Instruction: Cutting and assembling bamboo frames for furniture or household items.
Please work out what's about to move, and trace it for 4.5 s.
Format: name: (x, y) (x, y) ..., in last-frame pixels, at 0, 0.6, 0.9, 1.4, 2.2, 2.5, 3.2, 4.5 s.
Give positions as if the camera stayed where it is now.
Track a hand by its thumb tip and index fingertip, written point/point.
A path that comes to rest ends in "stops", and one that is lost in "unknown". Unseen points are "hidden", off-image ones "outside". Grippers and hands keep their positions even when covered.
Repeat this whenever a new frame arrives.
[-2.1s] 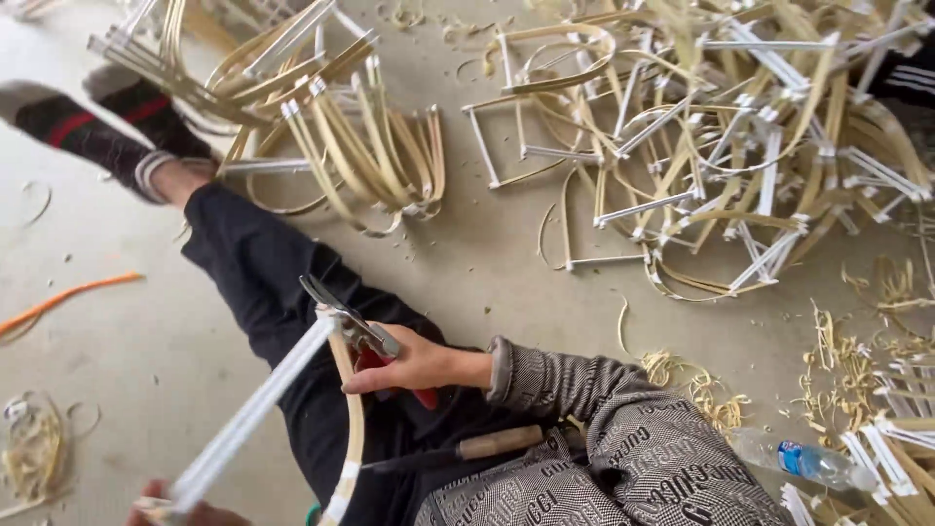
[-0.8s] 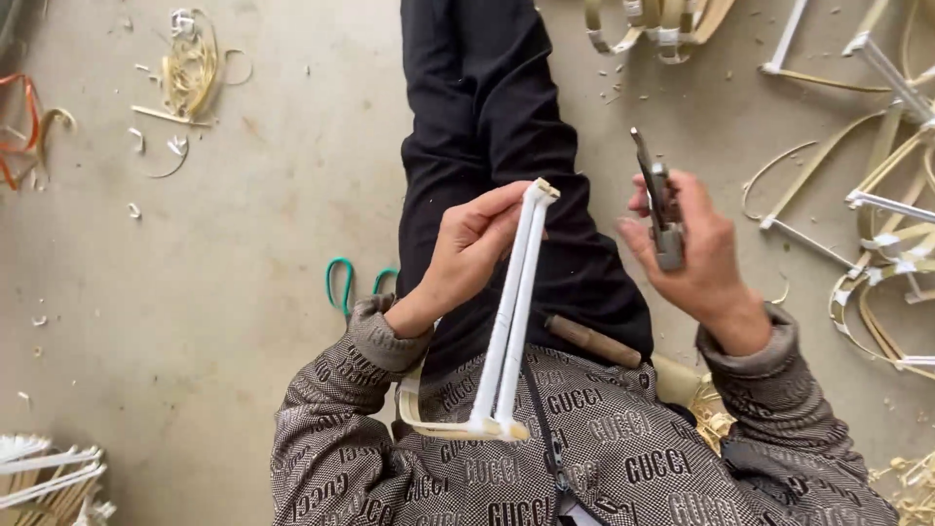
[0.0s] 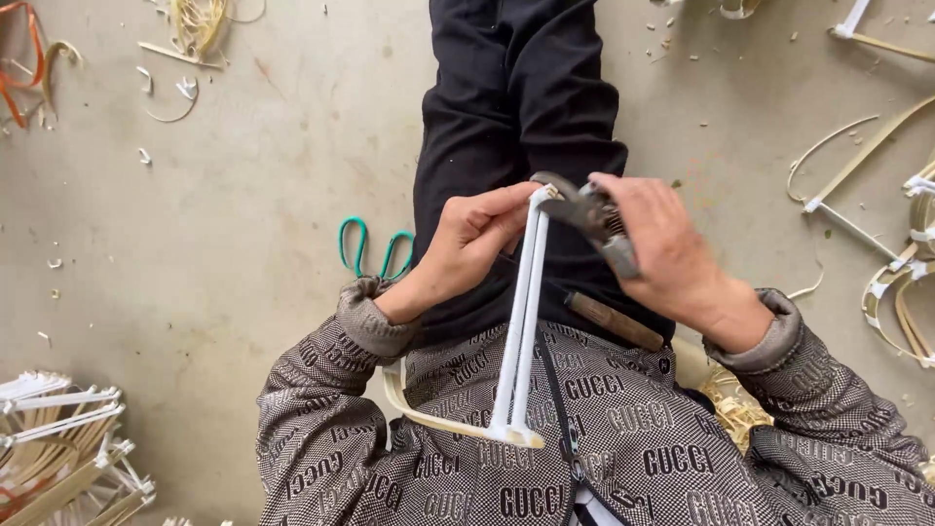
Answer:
red-handled pruning shears: (592, 219) (561, 234) (538, 220) (502, 187) (529, 217) stops
U-shaped bamboo frame with white crossbar: (489, 336) (450, 345) (436, 316) (491, 239) (610, 73) (626, 89) (640, 160) (634, 159)
left hand: (527, 213)/(550, 188) (505, 233)/(530, 212) (473, 226)/(496, 202) unknown
right hand: (604, 233)/(600, 174) (577, 249)/(563, 181) (549, 238)/(548, 194) (515, 211)/(535, 174) outside outside (687, 210)/(684, 205) (687, 199)/(664, 184)

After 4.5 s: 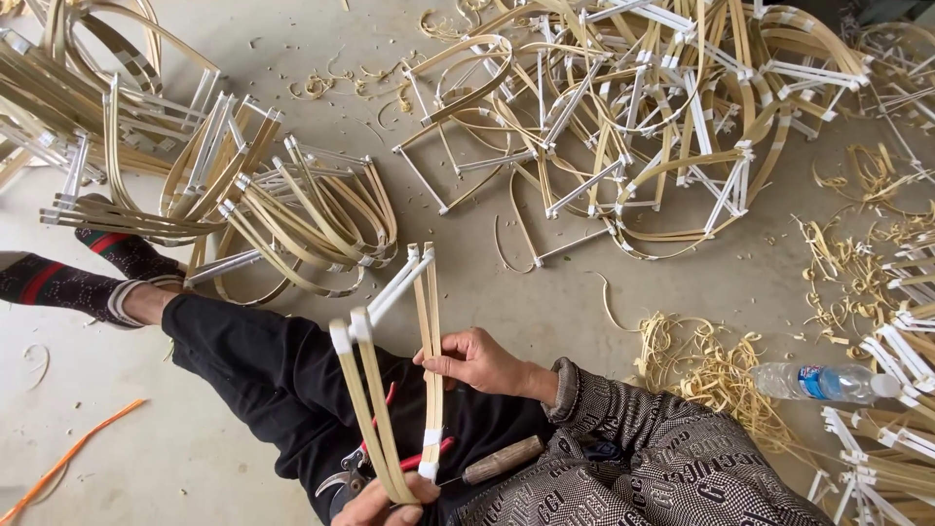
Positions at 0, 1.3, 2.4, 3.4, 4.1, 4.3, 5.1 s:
U-shaped bamboo frame with white crossbar: (392, 373) (465, 307) (378, 380) (455, 286) (570, 109) stops
U-shaped bamboo frame with white crossbar: hidden hidden hidden hidden (339, 247) (366, 265) (295, 341)
left hand: (414, 507)/(422, 483) (418, 468)/(421, 437) (357, 501)/(372, 480) (376, 452)/(364, 413) (364, 463)/(356, 427) (350, 469)/(342, 436) (313, 451)/(311, 420)
right hand: (427, 365)/(417, 367) (449, 327)/(437, 315) (449, 274)/(453, 279) (475, 297)/(471, 307) (329, 261)/(339, 231) (350, 306)/(347, 293) (362, 451)/(365, 433)

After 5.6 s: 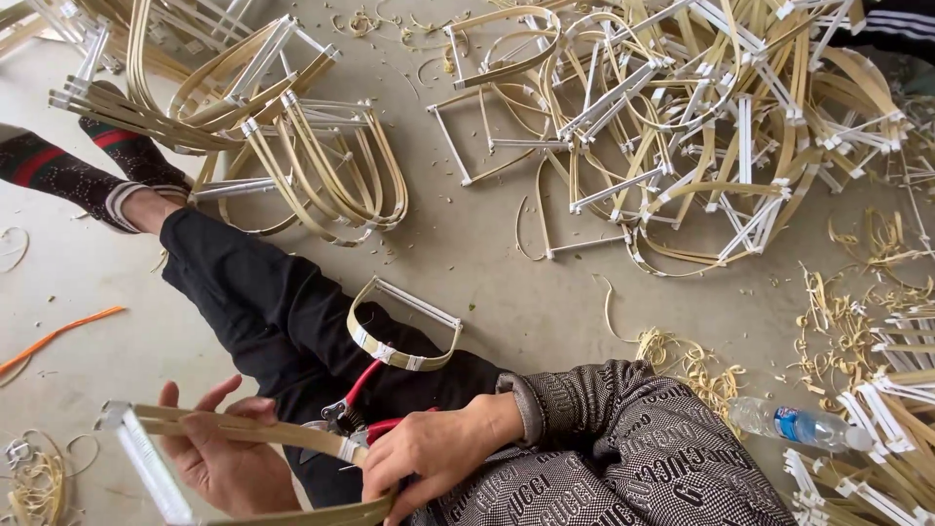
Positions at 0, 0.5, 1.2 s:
U-shaped bamboo frame with white crossbar: (234, 460) (268, 434) (284, 468)
left hand: (187, 416)/(180, 383) (199, 416)/(190, 388) (264, 389)/(270, 352)
right hand: outside/(382, 515) (397, 497)/(384, 480) (393, 428)/(340, 383)

